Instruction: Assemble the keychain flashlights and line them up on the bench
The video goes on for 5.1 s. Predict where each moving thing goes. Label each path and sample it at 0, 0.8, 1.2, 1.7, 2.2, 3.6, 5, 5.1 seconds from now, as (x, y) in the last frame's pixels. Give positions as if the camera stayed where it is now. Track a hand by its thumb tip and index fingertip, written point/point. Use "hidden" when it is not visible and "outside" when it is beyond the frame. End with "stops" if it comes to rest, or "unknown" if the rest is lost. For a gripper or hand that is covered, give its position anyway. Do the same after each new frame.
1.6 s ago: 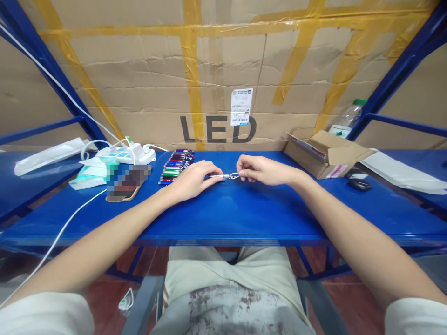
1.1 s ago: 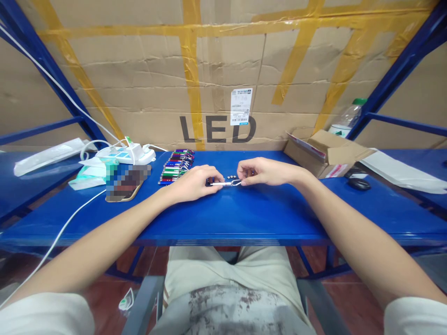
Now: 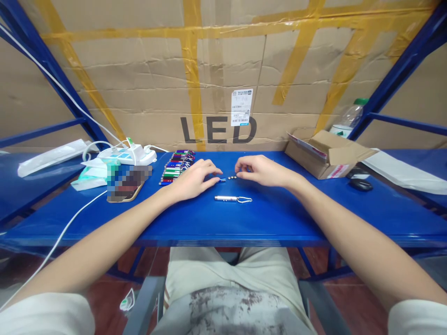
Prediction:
right hand: (238, 175)/(237, 175) (234, 180)/(233, 185) (235, 183)/(236, 184) (236, 177)/(231, 177) (236, 182)/(238, 181) (240, 178)/(238, 178) (245, 184)/(246, 181) (243, 182)/(242, 177)

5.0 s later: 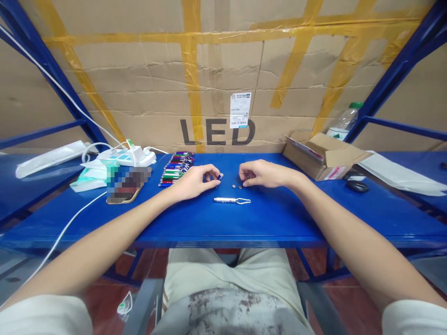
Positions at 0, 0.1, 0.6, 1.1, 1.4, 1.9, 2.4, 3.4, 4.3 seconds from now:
silver button battery: (234, 186) (234, 186) (233, 186) (229, 174) (226, 177) (226, 177) (225, 176) hidden hidden
silver button battery: (240, 187) (240, 187) (240, 187) (240, 187) (240, 187) (240, 187) (240, 187) (240, 188) (228, 178)
right hand: (244, 186)/(245, 182) (241, 184)/(241, 179) (236, 187)/(232, 184) (233, 177)/(228, 166) (229, 178)/(224, 164) (228, 178)/(222, 163) (228, 178)/(221, 163) (243, 189)/(237, 186) (232, 180)/(226, 167)

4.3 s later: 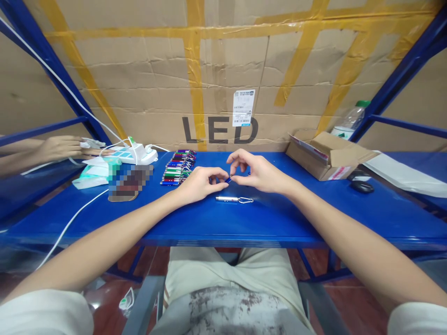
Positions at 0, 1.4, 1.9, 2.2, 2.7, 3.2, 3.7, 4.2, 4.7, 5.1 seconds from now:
small flashlight end cap: hidden hidden hidden hidden hidden hidden hidden (249, 176) (247, 176) (236, 173)
right hand: (234, 179)/(229, 165) (249, 184)/(240, 176) (252, 187)/(242, 180) (249, 188)/(236, 178) (241, 178)/(230, 162) (236, 180)/(225, 163) (237, 177)/(226, 160) (246, 162)/(243, 161) (251, 178)/(251, 179) (238, 173)/(241, 174)

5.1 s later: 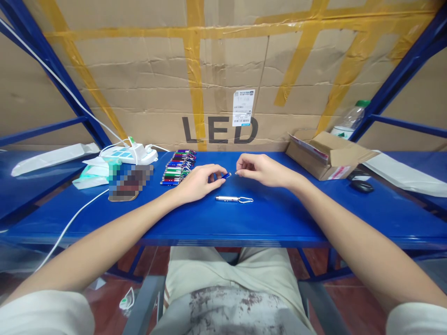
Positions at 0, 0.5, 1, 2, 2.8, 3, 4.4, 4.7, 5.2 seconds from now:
blue flashlight body: (225, 176) (225, 176) (224, 177) (223, 174) (223, 173) (223, 171) stops
small flashlight end cap: (236, 173) (231, 173) (231, 174) (229, 173) (228, 174) (228, 171) (229, 170) (224, 167) (226, 169)
left hand: (226, 180)/(228, 175) (227, 180)/(228, 176) (226, 180)/(226, 177) (222, 176)/(226, 174) (223, 174)/(222, 174) (223, 174)/(224, 171) (223, 173)/(224, 171) (220, 169)/(223, 169) (222, 169)/(222, 174)
right hand: (238, 173)/(241, 173) (233, 173)/(236, 174) (232, 174)/(235, 176) (232, 173)/(231, 175) (226, 176)/(234, 177) (225, 171)/(233, 175) (229, 168)/(234, 172) (253, 168)/(253, 168) (252, 174)/(256, 177)

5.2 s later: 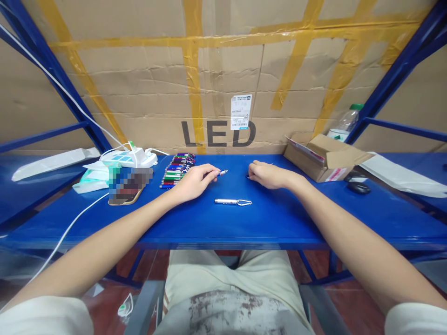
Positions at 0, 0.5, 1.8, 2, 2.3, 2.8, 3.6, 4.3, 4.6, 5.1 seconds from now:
blue carabiner clip: (251, 177) (245, 173) (239, 174) (237, 176) (236, 178) (236, 177) (233, 175) (230, 174) stops
left hand: (221, 172)/(221, 177) (222, 172)/(222, 179) (224, 178)/(221, 179) (223, 179)/(222, 176) stops
right hand: (251, 176)/(254, 179) (249, 176)/(247, 176) (242, 174)/(243, 177) (238, 175)/(232, 173) (237, 178)/(231, 179) (237, 177)/(231, 177) (235, 178)/(234, 177) (231, 176)/(229, 175) stops

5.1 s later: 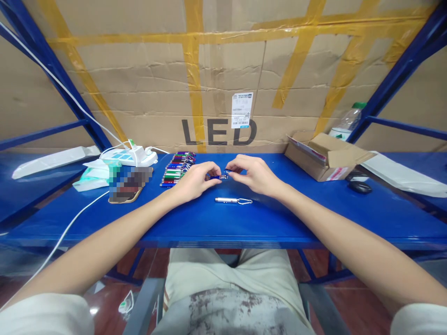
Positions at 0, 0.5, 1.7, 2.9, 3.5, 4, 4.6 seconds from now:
silver keychain flashlight with carabiner: (230, 200) (230, 200) (230, 200) (230, 200) (232, 201) (232, 200) (201, 206)
blue flashlight body: (219, 177) (218, 176) (218, 179) (223, 190) (222, 194) (223, 196) (196, 200)
blue carabiner clip: (230, 171) (228, 173) (234, 182) (238, 190) (240, 192) (241, 195) (212, 200)
small flashlight end cap: (224, 177) (223, 176) (226, 180) (231, 190) (233, 194) (233, 196) (204, 200)
left hand: (222, 180)/(220, 177) (223, 179)/(220, 176) (220, 180)/(223, 179) (225, 190)/(223, 191) (230, 201)/(230, 194) (230, 201)/(233, 196) (200, 205)/(199, 202)
right hand: (230, 173)/(228, 173) (229, 174)/(225, 174) (237, 183)/(235, 183) (242, 194)/(243, 193) (238, 181)/(239, 181) stops

